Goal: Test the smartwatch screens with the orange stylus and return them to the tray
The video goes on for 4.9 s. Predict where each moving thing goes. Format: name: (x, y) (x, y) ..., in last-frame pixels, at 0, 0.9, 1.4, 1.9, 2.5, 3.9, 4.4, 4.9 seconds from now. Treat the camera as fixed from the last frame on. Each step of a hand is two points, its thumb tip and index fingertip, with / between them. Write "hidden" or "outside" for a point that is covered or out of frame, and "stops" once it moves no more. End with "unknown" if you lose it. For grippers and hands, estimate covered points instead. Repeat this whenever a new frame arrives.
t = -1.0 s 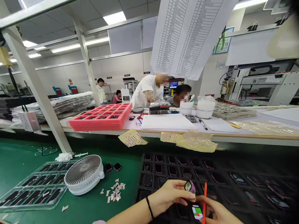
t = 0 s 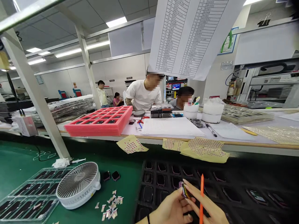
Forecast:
orange stylus: (202, 198) hidden hidden hidden (235, 212) (215, 218) (209, 204) (204, 190)
purple smartwatch: (183, 190) (184, 195) (185, 197) (186, 199) (180, 191) (182, 196) (180, 194) (158, 181)
purple smartwatch: hidden hidden hidden hidden outside outside (198, 183) (200, 189)
left hand: (182, 186)/(188, 197) (183, 193)/(191, 203) (181, 194)/(192, 207) (183, 193)/(192, 205) (194, 212)/(183, 189) (189, 214)/(183, 189) (190, 206)/(181, 186) (164, 197)/(163, 172)

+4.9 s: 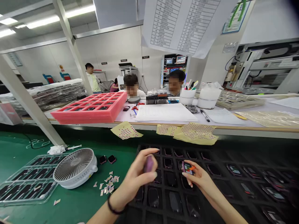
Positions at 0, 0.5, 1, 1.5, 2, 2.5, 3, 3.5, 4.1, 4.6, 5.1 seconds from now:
purple smartwatch: (149, 165) (159, 168) (165, 170) (170, 167) (169, 169) (169, 168) (169, 167) (168, 167) stops

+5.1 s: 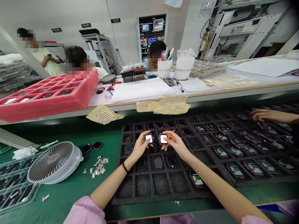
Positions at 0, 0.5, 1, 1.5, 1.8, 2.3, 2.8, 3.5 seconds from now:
left hand: (151, 138)/(150, 132) (151, 138)/(153, 135) (151, 138)/(151, 131) (155, 141)/(154, 138) (156, 144)/(154, 134) (156, 143)/(154, 134) (154, 140)/(154, 139) (155, 142)/(153, 134)

